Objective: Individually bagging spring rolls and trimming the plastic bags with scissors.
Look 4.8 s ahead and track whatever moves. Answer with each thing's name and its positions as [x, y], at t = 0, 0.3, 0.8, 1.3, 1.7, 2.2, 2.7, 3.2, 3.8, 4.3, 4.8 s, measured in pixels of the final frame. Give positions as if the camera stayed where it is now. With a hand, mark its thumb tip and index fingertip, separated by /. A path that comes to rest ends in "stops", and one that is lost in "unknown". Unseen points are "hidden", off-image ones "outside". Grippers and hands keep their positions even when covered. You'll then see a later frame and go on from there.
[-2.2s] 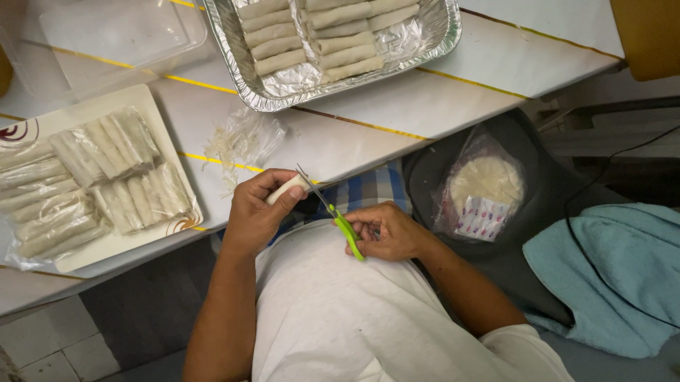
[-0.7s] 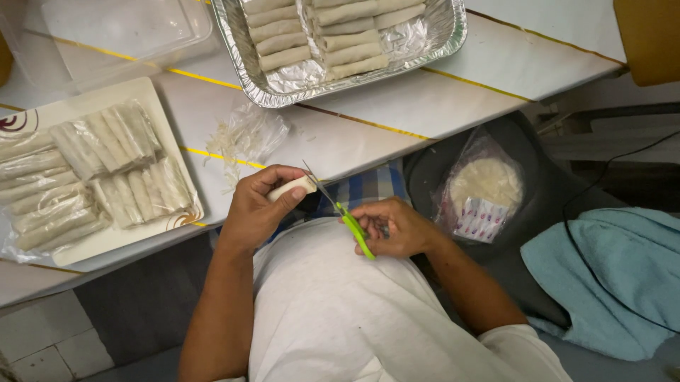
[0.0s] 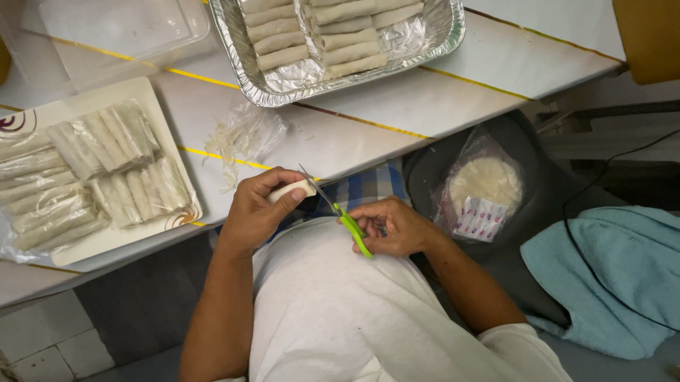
green-handled scissors: [337, 208] [337, 207] [363, 168] [387, 121] [376, 122] [370, 115] stops
spring roll: [291, 191] [293, 192] [289, 183] [277, 178] [277, 176] [282, 178] [279, 180] [281, 178] [282, 180] [281, 181] [278, 174]
left hand: [306, 190]/[309, 183] [308, 189]/[310, 182] [293, 179]/[301, 171] [291, 175]/[293, 162] [297, 176]/[289, 157] [299, 177]/[292, 159] [299, 182]/[295, 170] [297, 179]/[298, 169] [298, 180]/[300, 171] [295, 182]/[296, 169] [283, 172]/[288, 157]
right hand: [354, 252]/[343, 224] [352, 245]/[342, 227] [378, 198]/[382, 172] [411, 145]/[419, 127] [400, 142]/[404, 124] [320, 165]/[307, 145] [302, 168]/[297, 161] [301, 163]/[298, 162] [305, 164]/[302, 164] [317, 144]/[306, 143] [297, 171]/[297, 159]

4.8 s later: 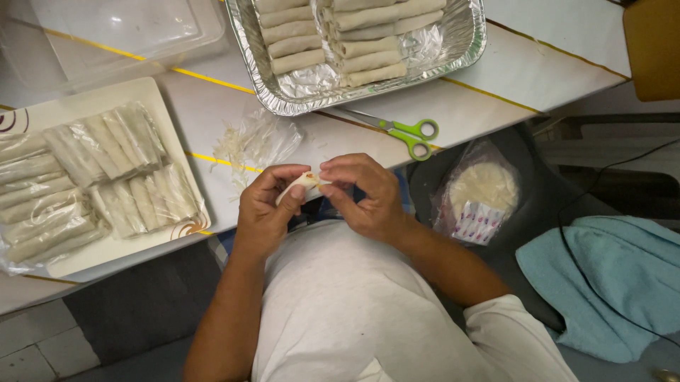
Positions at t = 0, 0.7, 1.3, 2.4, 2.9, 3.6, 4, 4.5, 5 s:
left hand: [301, 185]/[305, 168] [304, 185]/[308, 173] [312, 187]/[309, 173] [316, 192]/[310, 172] [316, 187]/[306, 168] [317, 188]/[308, 171] [319, 191]/[312, 175] [310, 187]/[306, 167] [306, 183]/[309, 170]

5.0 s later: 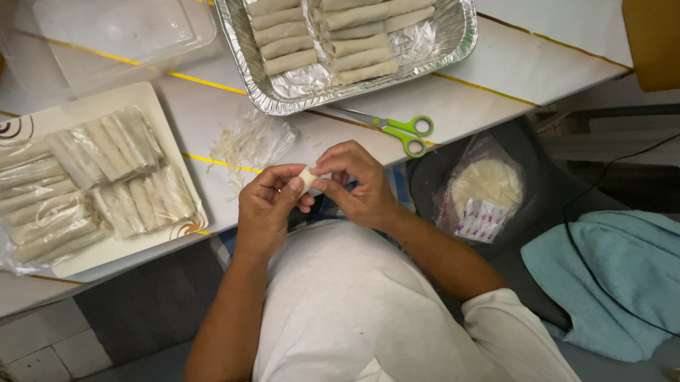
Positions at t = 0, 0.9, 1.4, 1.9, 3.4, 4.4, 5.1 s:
green-handled scissors: [384, 124] [384, 124] [384, 124] [384, 124] [384, 124] [395, 145] [350, 198]
spring roll: [303, 181] [303, 184] [303, 193] [303, 193] [305, 199] stops
left hand: [299, 180]/[303, 168] [307, 188]/[306, 174] [307, 191]/[311, 182] [308, 191]/[314, 185] [315, 197]/[320, 189] stops
right hand: [315, 181]/[315, 170] [354, 179]/[354, 172] [321, 194]/[318, 184] [318, 191]/[317, 189] [383, 150]/[393, 132] [415, 166]/[413, 143] [366, 240]/[355, 197]

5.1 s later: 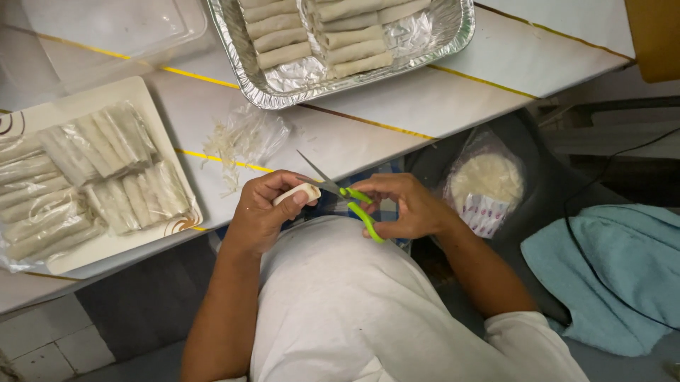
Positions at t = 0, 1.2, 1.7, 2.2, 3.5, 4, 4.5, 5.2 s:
green-handled scissors: [344, 193] [341, 191] [355, 162] [388, 115] [386, 106] stops
spring roll: [297, 195] [299, 197] [295, 191] [292, 185] [300, 184] [314, 185] [342, 178] [308, 187]
small clear plastic bag: [262, 133] [262, 133] [262, 133] [262, 133] [262, 133] [262, 133] [262, 133] [275, 153]
left hand: [308, 192]/[311, 185] [312, 193]/[315, 189] [306, 190]/[309, 179] [300, 182]/[301, 169] [303, 177]/[291, 177] [323, 190]/[302, 187] [287, 170]/[264, 166] [270, 181]/[263, 180]
right hand: [361, 236]/[349, 192] [360, 219]/[348, 193] [374, 197]/[370, 161] [416, 135]/[416, 113] [302, 210]/[306, 171] [315, 195]/[312, 173] [340, 187]/[338, 165] [314, 202]/[313, 163]

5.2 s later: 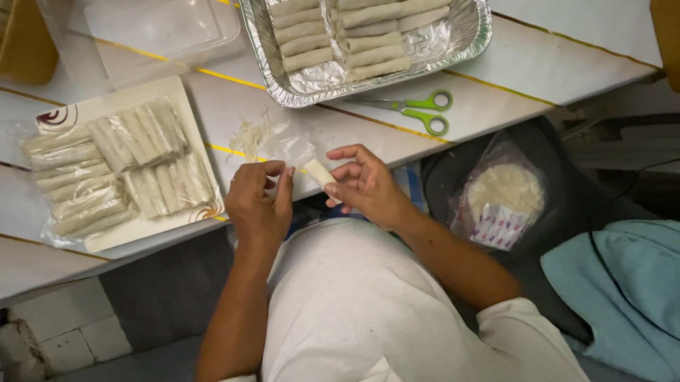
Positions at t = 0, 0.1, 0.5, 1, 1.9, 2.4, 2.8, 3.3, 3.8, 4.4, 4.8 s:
spring roll: [323, 178] [321, 179] [323, 180] [322, 185] [335, 197] [342, 205] [346, 217] [344, 198] [342, 197] [336, 213] [333, 209]
small clear plastic bag: [294, 146] [293, 147] [298, 155] [301, 165] [317, 167] [322, 175] [331, 183] [333, 178] [329, 176] [318, 191] [321, 180]
left hand: [287, 169]/[281, 168] [288, 169]/[283, 170] [297, 182]/[297, 182] [302, 192]/[307, 191] [308, 197]/[308, 195] [306, 202]/[307, 210] [320, 207]/[320, 215] [326, 214]/[333, 221] [327, 217]/[329, 217] [323, 216]/[325, 213] [329, 216]/[337, 211]
right hand: [328, 192]/[330, 156] [325, 192]/[329, 151] [325, 181]/[323, 150] [323, 186]/[315, 154] [338, 198]/[334, 165] [347, 206]/[342, 186] [350, 219]/[350, 180] [349, 200]/[349, 164] [349, 203]/[343, 172] [337, 220]/[336, 171] [338, 218]/[344, 163]

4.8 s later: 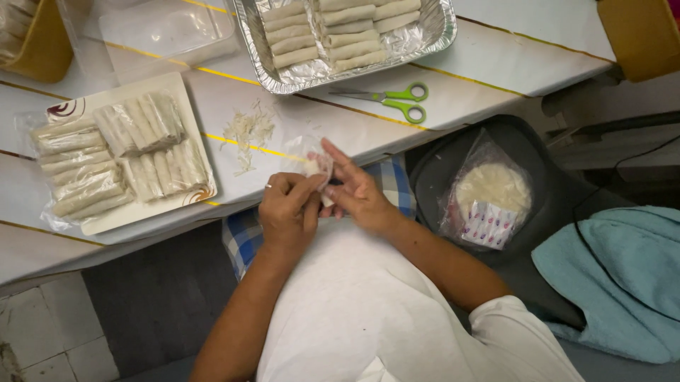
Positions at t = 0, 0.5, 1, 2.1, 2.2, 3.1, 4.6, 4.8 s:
spring roll: [320, 181] [325, 171] [319, 171] [310, 155] [309, 154] [310, 149] [315, 146] [309, 151]
small clear plastic bag: [309, 160] [315, 152] [311, 153] [312, 155] [310, 154] [309, 146] [319, 141] [317, 148]
left hand: [316, 185]/[323, 179] [320, 184]/[312, 174] [314, 181]/[312, 179] [299, 172]/[292, 166] [279, 153]/[272, 141] [285, 133]/[281, 137] [295, 152]/[279, 137] [299, 159]/[289, 143]
right hand: [325, 190]/[329, 139] [335, 174]/[342, 133] [327, 192]/[332, 141] [329, 168]/[334, 145] [331, 168]/[332, 145] [330, 146]/[330, 149] [338, 138]/[348, 145] [333, 155]/[347, 154]

